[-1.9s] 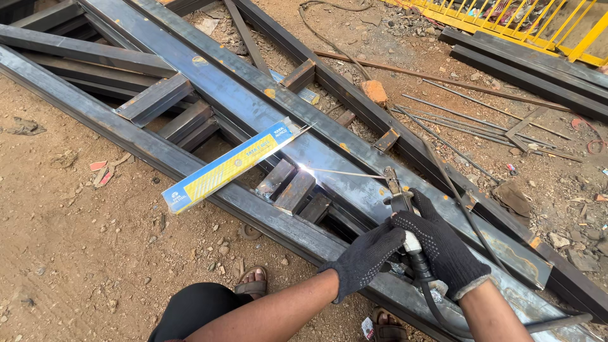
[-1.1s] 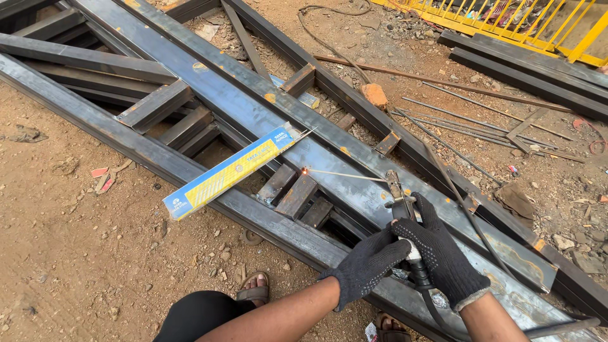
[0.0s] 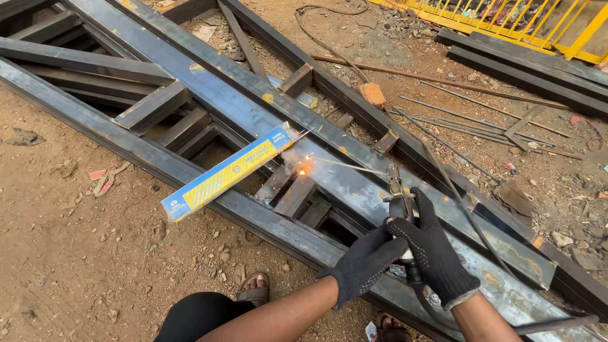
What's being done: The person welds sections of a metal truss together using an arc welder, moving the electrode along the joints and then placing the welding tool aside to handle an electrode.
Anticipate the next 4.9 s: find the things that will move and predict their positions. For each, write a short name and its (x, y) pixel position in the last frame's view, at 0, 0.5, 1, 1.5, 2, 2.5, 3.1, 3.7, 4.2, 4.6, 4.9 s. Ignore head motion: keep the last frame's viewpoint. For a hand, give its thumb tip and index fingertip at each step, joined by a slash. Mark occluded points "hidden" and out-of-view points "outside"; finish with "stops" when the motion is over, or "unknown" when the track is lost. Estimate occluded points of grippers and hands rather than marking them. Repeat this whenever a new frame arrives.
left hand: (404, 242)/(412, 232) (403, 246)/(410, 239) (404, 244)/(410, 240) (406, 243)/(415, 239) (404, 247)/(410, 243) (404, 246)/(408, 244) stops

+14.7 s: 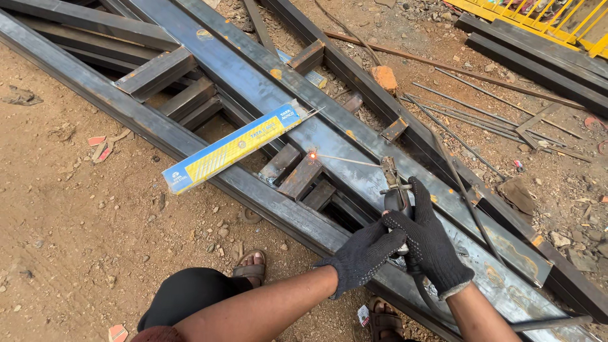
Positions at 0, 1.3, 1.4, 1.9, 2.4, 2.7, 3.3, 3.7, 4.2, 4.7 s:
welding electrode holder with rod: (397, 201) (402, 211) (394, 200) (401, 223) (400, 223) (395, 201) (388, 204) stops
left hand: (402, 236)/(406, 228) (385, 210)/(398, 231) (378, 213)/(395, 227) (363, 206)/(383, 216) (361, 212)/(382, 225) (372, 213)/(392, 225) stops
right hand: (386, 216)/(409, 180) (395, 199)/(393, 187) (382, 215)/(408, 171) (405, 191)/(388, 202) (402, 192)/(382, 208) (388, 210)/(412, 182) (380, 212)/(405, 182) stops

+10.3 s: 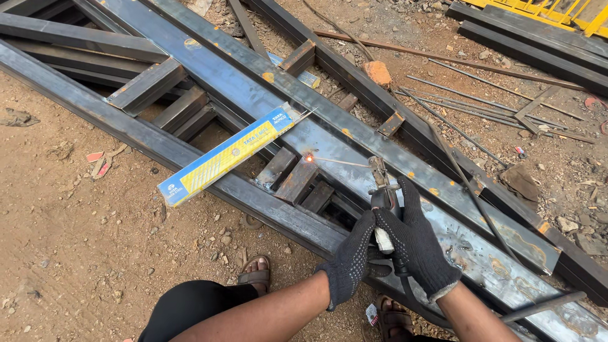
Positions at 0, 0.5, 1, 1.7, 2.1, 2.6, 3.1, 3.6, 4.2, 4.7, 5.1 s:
left hand: (368, 214)/(387, 226) (368, 216)/(375, 223) (368, 215)/(386, 221) (368, 215)/(386, 227) (370, 215)/(387, 224) (368, 214)/(386, 221) (368, 210)/(387, 220) (367, 214)/(386, 225) (367, 212)/(387, 220) (366, 215)/(385, 223) (366, 212)/(377, 219)

